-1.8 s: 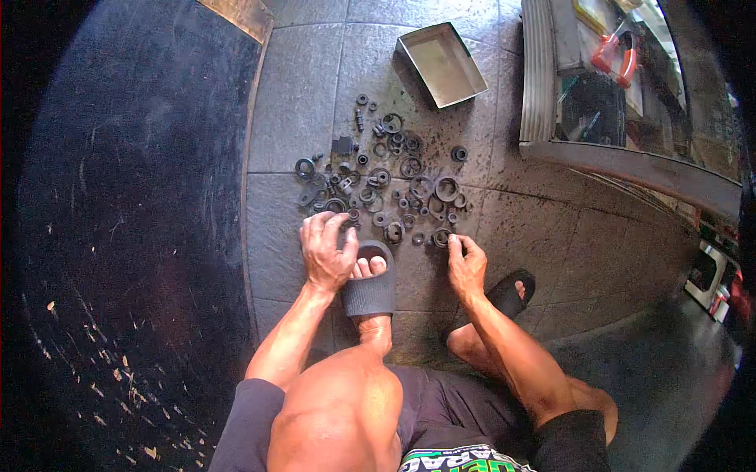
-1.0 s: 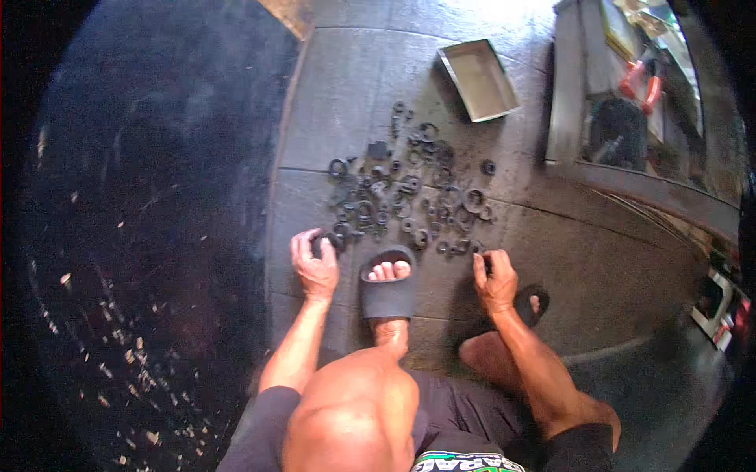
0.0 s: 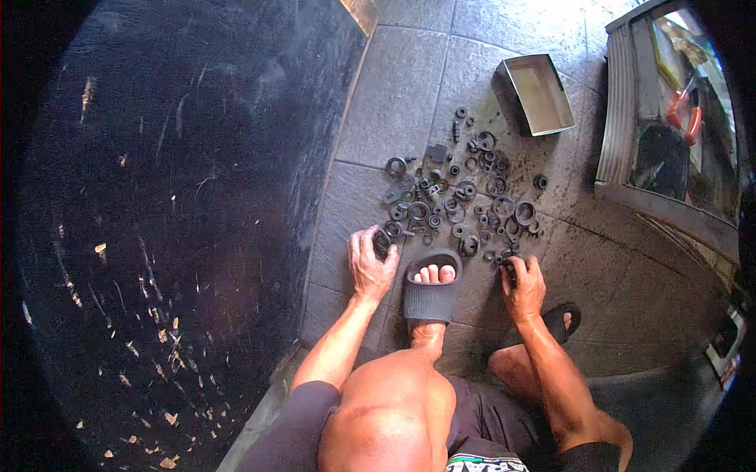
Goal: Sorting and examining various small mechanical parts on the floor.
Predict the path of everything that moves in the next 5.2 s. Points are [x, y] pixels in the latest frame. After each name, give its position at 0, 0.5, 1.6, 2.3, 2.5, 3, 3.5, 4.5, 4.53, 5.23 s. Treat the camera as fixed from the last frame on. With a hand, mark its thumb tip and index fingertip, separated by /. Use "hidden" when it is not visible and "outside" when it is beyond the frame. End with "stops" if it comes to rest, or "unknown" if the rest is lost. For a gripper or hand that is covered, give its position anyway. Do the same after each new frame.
small dark metal ring: [509, 267] [503, 267] [537, 226] [505, 257] [508, 257] [507, 251] [551, 189] [555, 198] [556, 198] [541, 183]
left hand: [389, 247]/[374, 225] [406, 248]/[394, 220] [403, 254]/[386, 227] [405, 251]/[391, 226] [410, 251]/[396, 226] [410, 248]/[396, 223] stops
right hand: [504, 270]/[511, 259] [493, 267]/[498, 259] [532, 234]/[537, 225] [506, 268]/[505, 258] [506, 267]/[508, 257] [502, 259]/[509, 249] [542, 194]/[557, 184] [546, 196]/[563, 182] [544, 195]/[560, 180] [535, 189]/[547, 173]

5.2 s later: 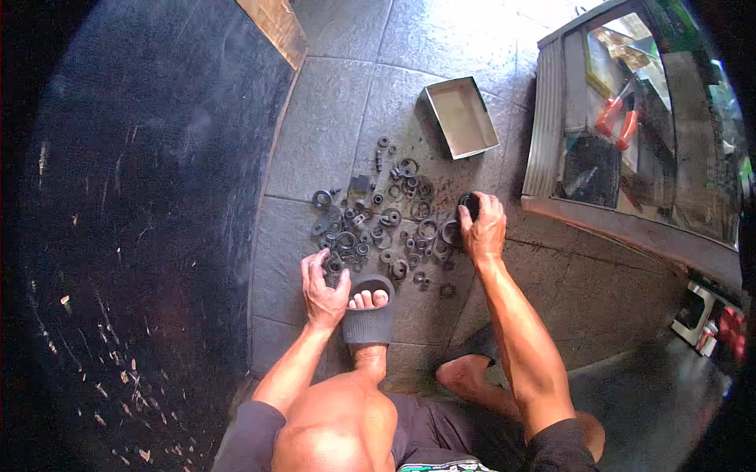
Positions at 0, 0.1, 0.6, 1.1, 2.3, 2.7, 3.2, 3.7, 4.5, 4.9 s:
small dark metal ring: [469, 202] [467, 201] [462, 205] [464, 205] [481, 214] [484, 214] hidden hidden hidden hidden
right hand: [463, 208]/[474, 191] [462, 208]/[474, 191] [454, 212]/[465, 194] [459, 210]/[471, 193] [485, 221]/[501, 206] [481, 218]/[493, 201] [466, 205]/[467, 198] [469, 203]/[469, 198] [457, 211]/[462, 198] [459, 209]/[464, 197]

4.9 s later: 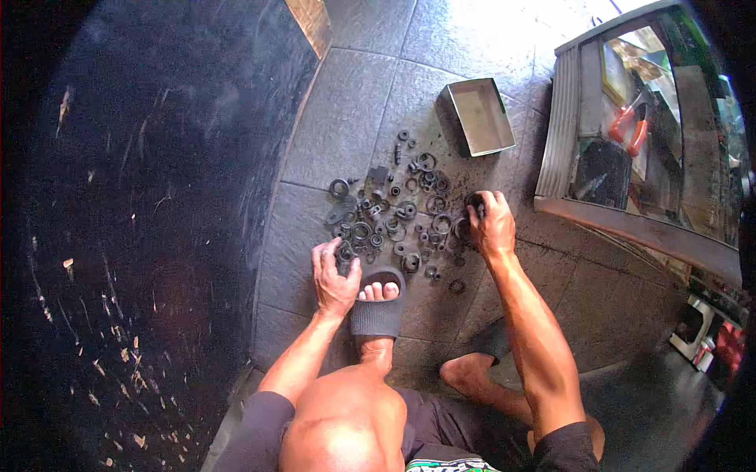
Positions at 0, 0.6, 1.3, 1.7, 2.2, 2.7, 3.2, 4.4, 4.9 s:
thick black round seal: [474, 202] [477, 205] [395, 287] [395, 288] [397, 285] [365, 263] [374, 261] [377, 290] [339, 263]
flat black washer seal: hidden hidden hidden hidden hidden [403, 225] [405, 253] [400, 290] [414, 292]
left hand: [356, 261]/[338, 238] [346, 263]/[330, 243] [387, 274]/[392, 278] [385, 276]/[391, 281] [390, 282]/[395, 277] [359, 262]/[360, 261] [368, 257]/[369, 248] [375, 279]/[383, 275] [351, 254]/[350, 256]
right hand: [474, 207]/[480, 195] [471, 212]/[479, 203] [403, 287]/[401, 277] [404, 287]/[399, 284] [404, 283]/[399, 281] [406, 233]/[403, 223] [421, 250]/[412, 242] [400, 296]/[402, 295] [404, 296]/[416, 300]

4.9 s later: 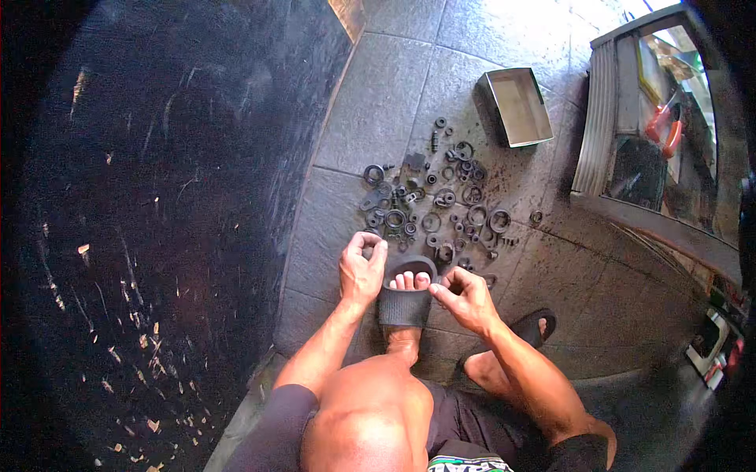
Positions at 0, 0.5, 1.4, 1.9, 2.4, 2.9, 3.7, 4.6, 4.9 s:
thick black round seal: [369, 251] [369, 236] [400, 252] [402, 257] [403, 293] [383, 301] [346, 265] [340, 265] [338, 264]
small dark metal ring: [536, 217] [536, 217] [534, 218] [538, 219] [415, 296] hidden hidden hidden [329, 273]
flat black washer seal: [443, 283] [467, 266] hidden hidden hidden hidden hidden hidden hidden
left hand: [381, 242]/[380, 244] [379, 228]/[375, 219] [393, 252]/[394, 238] [394, 259]/[396, 244] [390, 283]/[400, 278] [387, 279]/[387, 282] [352, 262]/[340, 246] [375, 248]/[360, 220] [448, 330]/[430, 339]
right hand: [433, 287]/[445, 291] [457, 269]/[470, 264] [533, 220]/[541, 215] [529, 221]/[542, 207] [414, 315]/[416, 288] [448, 324]/[451, 305] [484, 275]/[496, 256] [494, 286]/[500, 261] [488, 299]/[490, 274]

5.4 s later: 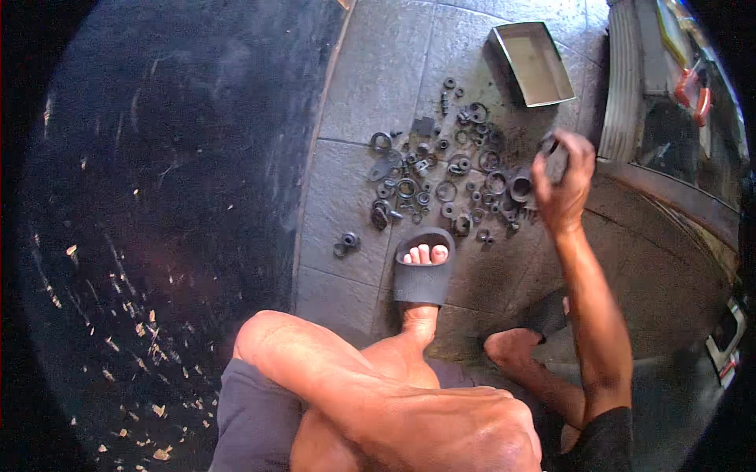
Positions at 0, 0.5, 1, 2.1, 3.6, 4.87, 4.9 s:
thin black rubber ring: [550, 145] [527, 79] [527, 79] [527, 79] hidden hidden hidden
bunch of black seals and small parts: [454, 173] [454, 173] [447, 167] [450, 151] [456, 178] [445, 194] [443, 195]
left hand: outside [426, 269]/[419, 268] [426, 221]/[383, 187] [438, 199]/[393, 155] [441, 172]/[420, 140] [409, 228]/[404, 167] [407, 226]/[401, 166]
right hand: [542, 155]/[561, 130] [492, 241]/[510, 186] [472, 222]/[471, 192] [532, 83]/[540, 75] [479, 161]/[477, 134] [486, 241]/[489, 185] [486, 241]/[491, 183]

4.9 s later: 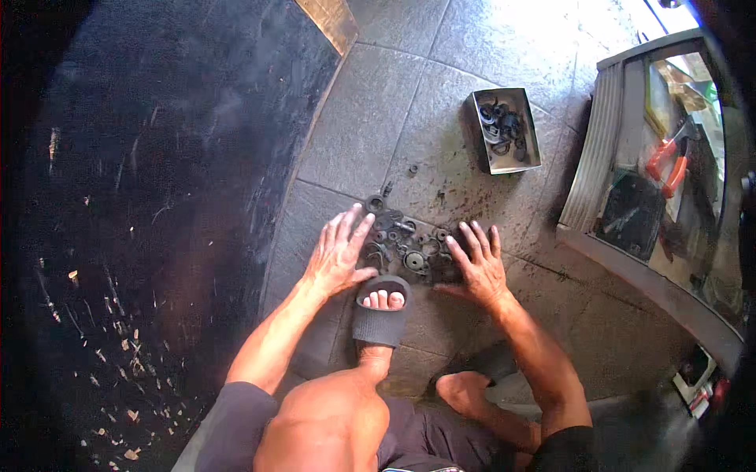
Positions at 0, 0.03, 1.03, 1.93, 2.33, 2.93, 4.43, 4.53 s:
bunch of black seals and small parts: [405, 245] [403, 247] [413, 230] [431, 225] [420, 221] [411, 215] [500, 131] [500, 131]
left hand: [369, 272]/[370, 216] [368, 270]/[367, 215] [399, 240]/[380, 195] [413, 226]/[395, 175] [418, 232]/[409, 172] [395, 213]/[393, 195] [407, 208]/[401, 188] [405, 205]/[399, 187]
right hand: [442, 289]/[449, 239] [441, 289]/[451, 237] [441, 261]/[439, 234] [497, 126]/[507, 115] [420, 250]/[431, 186] [408, 247]/[406, 222] [515, 139]/[521, 115] [516, 130]/[523, 116]

